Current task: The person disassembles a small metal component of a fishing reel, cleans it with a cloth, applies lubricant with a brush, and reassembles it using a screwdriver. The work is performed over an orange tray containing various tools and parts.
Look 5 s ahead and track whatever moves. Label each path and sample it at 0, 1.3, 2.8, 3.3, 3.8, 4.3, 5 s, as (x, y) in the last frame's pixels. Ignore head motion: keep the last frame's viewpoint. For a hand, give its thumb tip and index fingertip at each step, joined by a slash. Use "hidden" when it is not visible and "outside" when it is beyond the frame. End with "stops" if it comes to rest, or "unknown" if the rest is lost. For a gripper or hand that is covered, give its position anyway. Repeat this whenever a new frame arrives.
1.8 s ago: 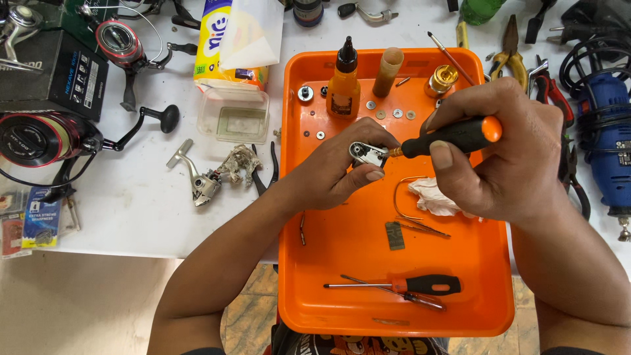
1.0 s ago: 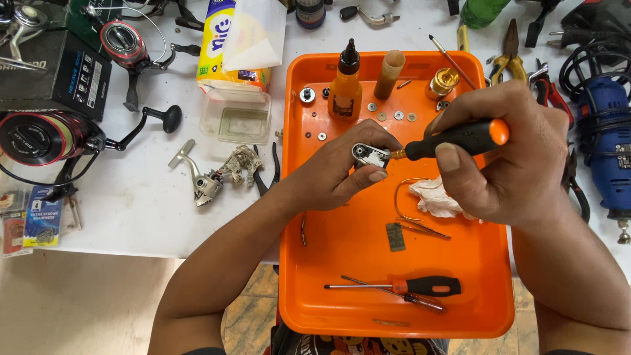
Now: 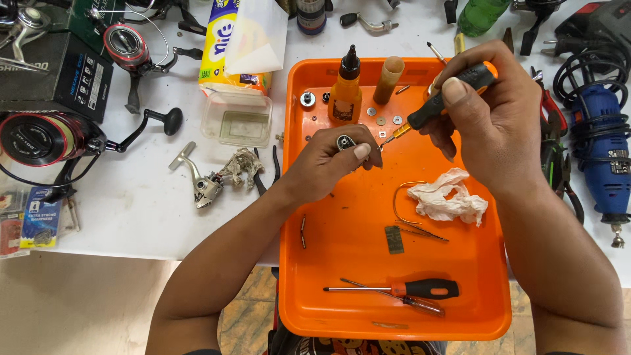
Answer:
black and orange screwdriver with gold collar: (441, 104) (434, 157) (450, 210) stops
small silver and black reel component: (347, 144) (346, 151) (349, 163) (358, 173) (361, 175) (357, 173) (361, 180)
small gray-green sandpaper piece: (394, 240) (394, 240) (397, 171) (391, 180) (388, 184) (393, 185) (394, 190)
left hand: (367, 145)/(376, 165) (373, 158)/(378, 159) (379, 174)/(385, 175) (389, 185)/(394, 185) (388, 186)/(393, 186) (385, 188)/(394, 187) (391, 193)/(395, 193)
right hand: (447, 81)/(447, 82) (408, 144)/(441, 144) (403, 173)/(403, 161) (391, 182)/(394, 172) (391, 185)/(393, 175) (395, 187)/(394, 173) (397, 199)/(400, 183)

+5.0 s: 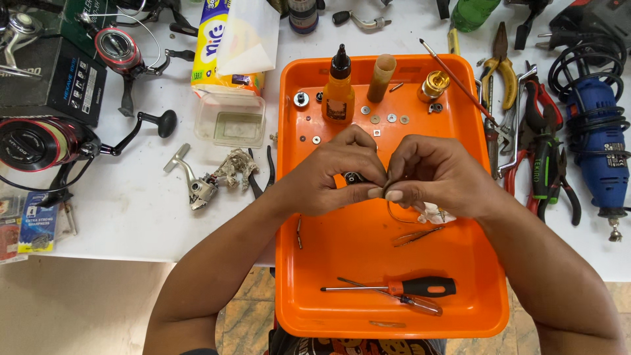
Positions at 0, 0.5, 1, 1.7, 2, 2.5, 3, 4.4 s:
left hand: (382, 191)/(387, 191) (382, 196)/(389, 195) (381, 200)/(388, 202) (381, 196)/(385, 196) (381, 197)/(388, 196) (384, 195)/(389, 197) (382, 200)/(387, 202) (376, 194)/(378, 201)
right hand: (390, 198)/(393, 181) (385, 201)/(389, 178) (383, 202)/(386, 177) (387, 189)/(393, 174) (401, 184)/(403, 172) (390, 200)/(390, 184) (388, 200)/(388, 181) (401, 190)/(395, 175)

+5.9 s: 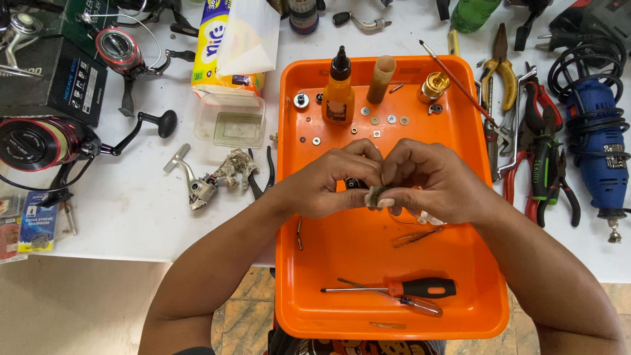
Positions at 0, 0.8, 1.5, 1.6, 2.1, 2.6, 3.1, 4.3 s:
small gray-green sandpaper piece: (374, 196) (378, 192) (381, 198) (376, 203) (377, 212) stops
left hand: (377, 200)/(382, 204) (376, 196)/(378, 201) (375, 198)/(374, 208) (375, 198)/(374, 205) (379, 207)/(381, 216) (382, 210)/(382, 219) stops
right hand: (382, 204)/(386, 184) (386, 199)/(393, 186) (386, 203)/(388, 197) (381, 205)/(387, 197) (384, 214)/(388, 199) (379, 215)/(387, 202) (380, 214)/(384, 200) (383, 216)/(388, 206)

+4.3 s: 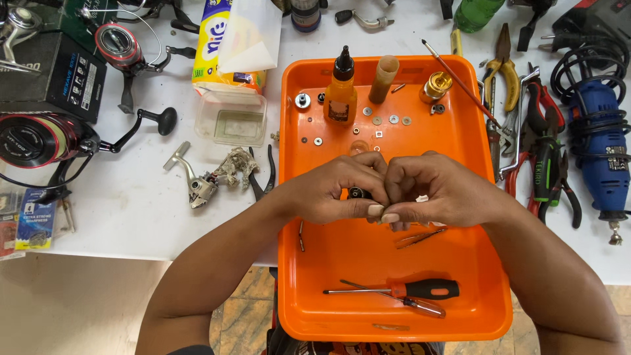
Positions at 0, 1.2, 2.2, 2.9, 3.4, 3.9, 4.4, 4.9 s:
small silver and black reel component: (357, 193) (354, 187) (356, 189) (355, 188) (356, 189) (343, 177) (356, 185) (356, 184)
small gray-green sandpaper piece: (379, 215) (386, 210) (377, 211) (378, 212) (378, 211) (395, 188) (381, 208) (389, 202)
left hand: (384, 212)/(386, 221) (377, 206)/(379, 217) (383, 206)/(388, 216) (382, 207)/(386, 216) (381, 206)/(386, 217) (365, 192)/(368, 209) (382, 202)/(386, 211) (383, 200)/(389, 207)
right hand: (385, 216)/(390, 206) (395, 217)/(397, 204) (383, 216)/(392, 199) (382, 214)/(389, 195) (384, 213)/(386, 193) (400, 188)/(401, 180) (386, 211)/(387, 188) (390, 203)/(392, 183)

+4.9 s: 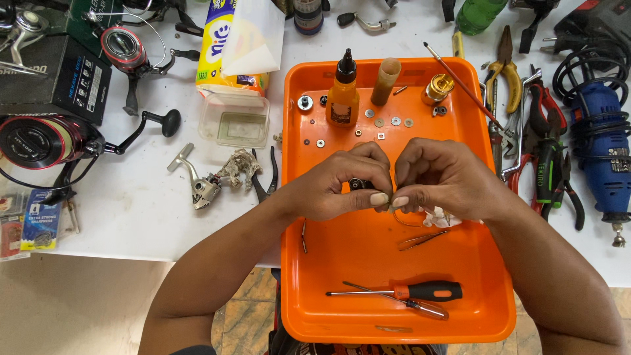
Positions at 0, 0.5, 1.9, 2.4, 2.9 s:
small gray-green sandpaper piece: (391, 202) (390, 201) (408, 202) (389, 220) (389, 220)
right hand: (393, 204)/(395, 183) (399, 201)/(398, 190) (418, 192)/(416, 186) (395, 215)/(403, 195) (396, 215)/(407, 194)

